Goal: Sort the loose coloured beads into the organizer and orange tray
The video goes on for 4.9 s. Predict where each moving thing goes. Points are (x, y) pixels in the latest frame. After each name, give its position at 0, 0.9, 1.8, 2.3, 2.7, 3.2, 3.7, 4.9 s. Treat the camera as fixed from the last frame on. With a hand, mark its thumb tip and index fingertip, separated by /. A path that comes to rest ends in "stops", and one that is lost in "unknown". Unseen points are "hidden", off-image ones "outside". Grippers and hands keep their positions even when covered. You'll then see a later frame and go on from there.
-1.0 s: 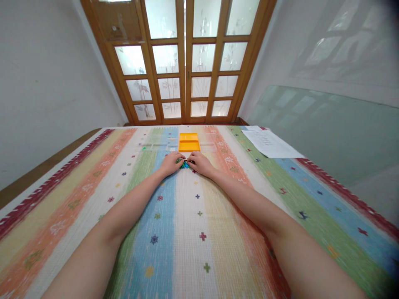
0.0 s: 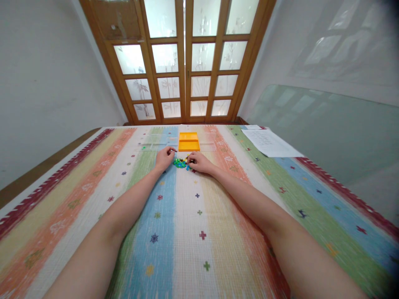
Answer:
brown bead: (174, 150) (158, 144) (156, 148) stops
blue bead: hidden (189, 164) (201, 149) (205, 145) hidden hidden hidden (205, 147)
green bead: hidden hidden hidden hidden (176, 159) (176, 158) (161, 146) (146, 147)
left hand: (173, 152)/(176, 152) (158, 149)/(157, 142) (172, 154)/(176, 152) (173, 161)/(179, 159) (175, 163)/(178, 162) (177, 161)/(178, 159) (162, 150)/(162, 147) (149, 146)/(145, 140)
right hand: (190, 164)/(189, 165) (191, 167)/(188, 165) (202, 151)/(199, 150) (206, 149)/(206, 143) (204, 151)/(202, 146) (201, 152)/(198, 147) (200, 153)/(197, 149) (191, 160)/(188, 160)

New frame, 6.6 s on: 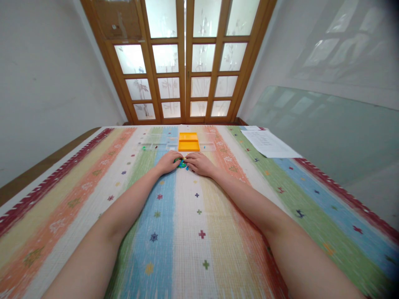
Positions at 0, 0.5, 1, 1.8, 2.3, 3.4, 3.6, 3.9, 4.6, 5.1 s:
yellow bead: hidden hidden hidden (181, 152) (169, 146) (172, 148) stops
left hand: (180, 161)/(185, 159) (184, 164)/(188, 163) (185, 163)/(188, 162) (180, 157)/(184, 154) (169, 154)/(174, 144) (185, 161)/(189, 159) (185, 160)/(189, 160) (183, 159)/(188, 158) (168, 154)/(174, 148) (172, 161)/(175, 161)
right hand: (187, 164)/(183, 163) (193, 155)/(190, 151) (193, 155)/(193, 147) (194, 154)/(194, 148) (194, 154)/(193, 148) (193, 155)/(191, 152) stops

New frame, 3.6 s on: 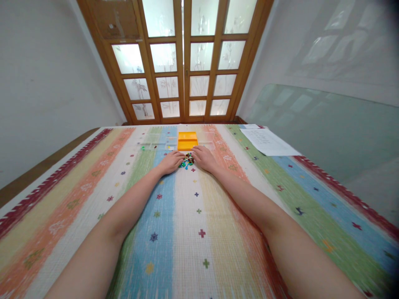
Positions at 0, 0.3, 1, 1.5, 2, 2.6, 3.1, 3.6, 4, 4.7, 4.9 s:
green bead: hidden hidden hidden (172, 158) (165, 148) (146, 148) (146, 147) stops
left hand: (184, 160)/(188, 159) (182, 158)/(187, 158) (168, 153)/(173, 148) (171, 161)/(175, 160) (165, 151)/(166, 151) (144, 146)/(143, 145) (144, 145)/(140, 141) (157, 148)/(158, 142) (165, 151)/(168, 147) (170, 157)/(173, 156) (170, 159)/(173, 158)
right hand: (192, 154)/(190, 151) (192, 154)/(190, 151) (192, 154)/(190, 151) (192, 154)/(190, 151) (192, 154)/(190, 151) (190, 158)/(187, 159) (188, 161)/(185, 161) (179, 166)/(174, 165) (176, 164)/(173, 164) stops

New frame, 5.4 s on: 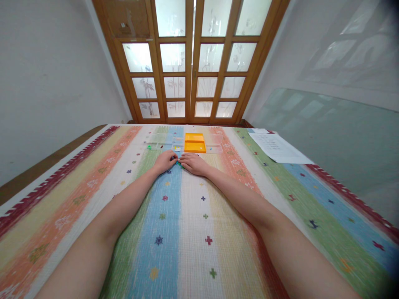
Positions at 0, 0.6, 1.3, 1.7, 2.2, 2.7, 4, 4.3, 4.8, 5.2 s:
green bead: (176, 159) (175, 159) (162, 147) (148, 147) (148, 147) (149, 148) hidden hidden hidden hidden
left hand: (178, 160)/(178, 160) (175, 161)/(177, 161) (163, 148)/(164, 148) (148, 143)/(147, 144) (150, 145)/(149, 140) (178, 164)/(180, 164) (150, 145)/(151, 141) (151, 150)/(153, 146) stops
right hand: (181, 165)/(177, 164) (200, 148)/(197, 145) (197, 151)/(194, 150) (195, 152)/(192, 152) (184, 163)/(182, 164) (186, 161)/(186, 163) stops

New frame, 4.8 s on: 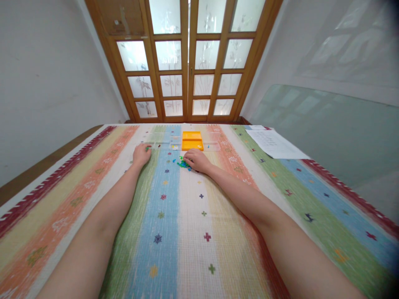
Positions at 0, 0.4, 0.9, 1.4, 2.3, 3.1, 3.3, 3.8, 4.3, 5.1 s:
left hand: (150, 150)/(152, 147) (150, 150)/(152, 147) (172, 161)/(174, 160) (175, 163)/(177, 164) (178, 165)/(180, 164) (178, 165)/(181, 163) (178, 165)/(180, 163) (177, 164)/(181, 164) (176, 165)/(180, 164) (176, 163)/(177, 162)
right hand: (184, 159)/(185, 162) (184, 160)/(184, 162) (185, 159)/(185, 162) (190, 162)/(189, 163) (198, 150)/(198, 150) (207, 146)/(206, 147) (205, 147)/(203, 149) (202, 149)/(202, 151) stops

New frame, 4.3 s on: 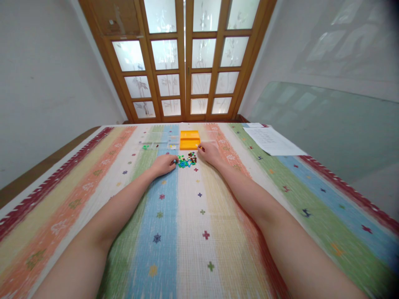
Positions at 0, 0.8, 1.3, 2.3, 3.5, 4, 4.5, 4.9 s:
green bead: (176, 160) (175, 159) (150, 146) (145, 147) stops
left hand: (174, 165)/(178, 163) (174, 163)/(175, 162) (149, 148)/(150, 146) (139, 146)/(138, 146) (166, 155)/(167, 154) (167, 154)/(167, 153) (173, 159)/(174, 159) (170, 157)/(172, 158)
right hand: (199, 149)/(198, 150) (199, 150)/(198, 151) (198, 150)/(197, 151) (198, 151)/(198, 153) (197, 151)/(197, 153) (197, 151)/(197, 153) (182, 160)/(181, 160) (178, 168)/(172, 165)

